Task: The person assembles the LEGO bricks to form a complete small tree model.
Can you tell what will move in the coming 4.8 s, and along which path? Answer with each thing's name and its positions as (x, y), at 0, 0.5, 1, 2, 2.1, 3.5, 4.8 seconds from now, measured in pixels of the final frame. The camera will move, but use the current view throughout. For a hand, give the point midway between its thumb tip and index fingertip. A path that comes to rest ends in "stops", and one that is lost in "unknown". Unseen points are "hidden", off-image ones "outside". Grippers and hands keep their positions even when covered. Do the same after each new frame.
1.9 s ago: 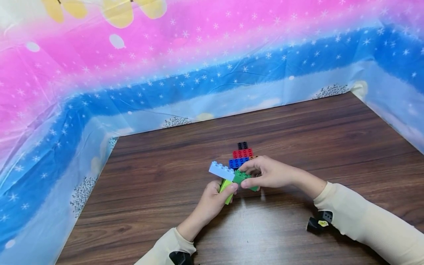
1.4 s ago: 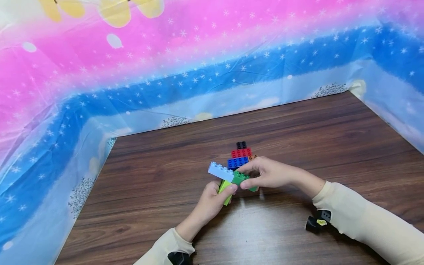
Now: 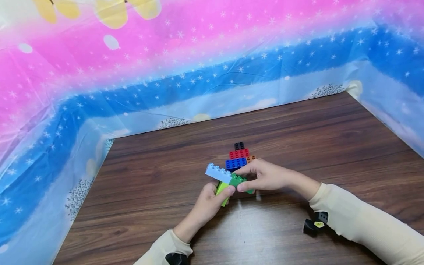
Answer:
green LEGO brick: (242, 183) (241, 183) (241, 184) (242, 185) (243, 187) (243, 191) (245, 196)
dark blue LEGO brick: (236, 163) (236, 163) (236, 163) (236, 163) (236, 165) (237, 171) (233, 174)
right hand: (228, 182) (227, 182) (228, 183) (236, 160) (236, 163) (231, 168) (227, 170)

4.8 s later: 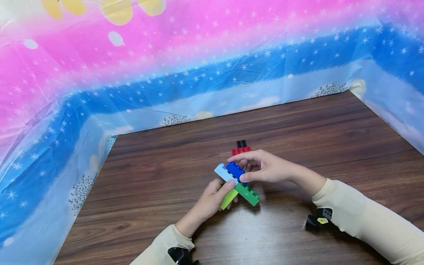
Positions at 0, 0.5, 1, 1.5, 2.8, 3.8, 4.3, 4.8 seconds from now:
green LEGO brick: (247, 194) (247, 195) (246, 195) (246, 194) (247, 195) (246, 196) (247, 192) (241, 184)
dark blue LEGO brick: (236, 172) (235, 172) (235, 172) (234, 172) (235, 174) (235, 174) (233, 173) (225, 168)
right hand: (230, 168) (230, 169) (228, 169) (227, 170) (228, 171) (227, 172) (231, 161) (251, 164)

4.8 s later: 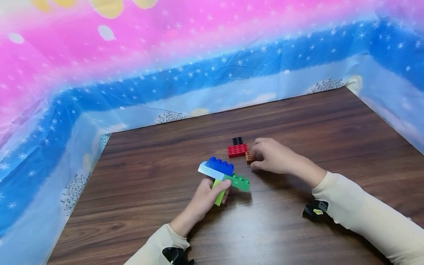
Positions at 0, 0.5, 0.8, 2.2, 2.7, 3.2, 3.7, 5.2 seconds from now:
small orange LEGO brick: (250, 157) (252, 170) (242, 165) (236, 173) (236, 174) stops
right hand: (247, 162) (248, 171) (240, 166) (232, 172) (231, 173) (229, 172) stops

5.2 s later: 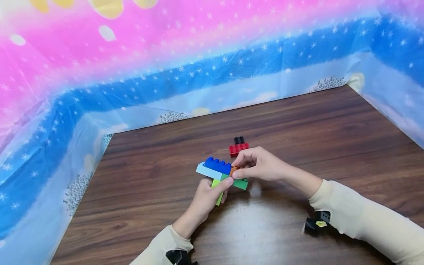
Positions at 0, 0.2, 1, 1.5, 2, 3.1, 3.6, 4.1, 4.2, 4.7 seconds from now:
green LEGO brick: (237, 183) (234, 179) (236, 179) (238, 186) (240, 189) stops
dark blue LEGO brick: (218, 166) (215, 164) (219, 165) (223, 168) stops
small orange LEGO brick: (235, 172) (232, 168) (237, 171) (241, 177) (242, 179) (243, 182) stops
red LEGO brick: (239, 149) (239, 149) (239, 149) (239, 150) (246, 162) (234, 166) stops
right hand: (228, 171) (226, 168) (230, 163) (236, 154) (240, 165) (226, 163) stops

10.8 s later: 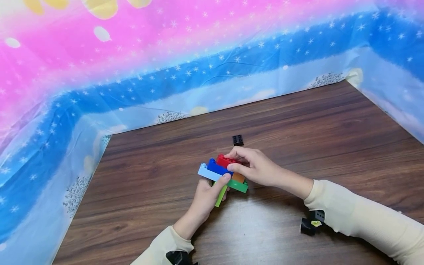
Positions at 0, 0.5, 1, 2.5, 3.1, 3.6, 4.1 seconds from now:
small black LEGO brick: (238, 140) (238, 140) (236, 148) (232, 153) stops
right hand: (222, 163) (233, 140) (232, 152) (229, 153) stops

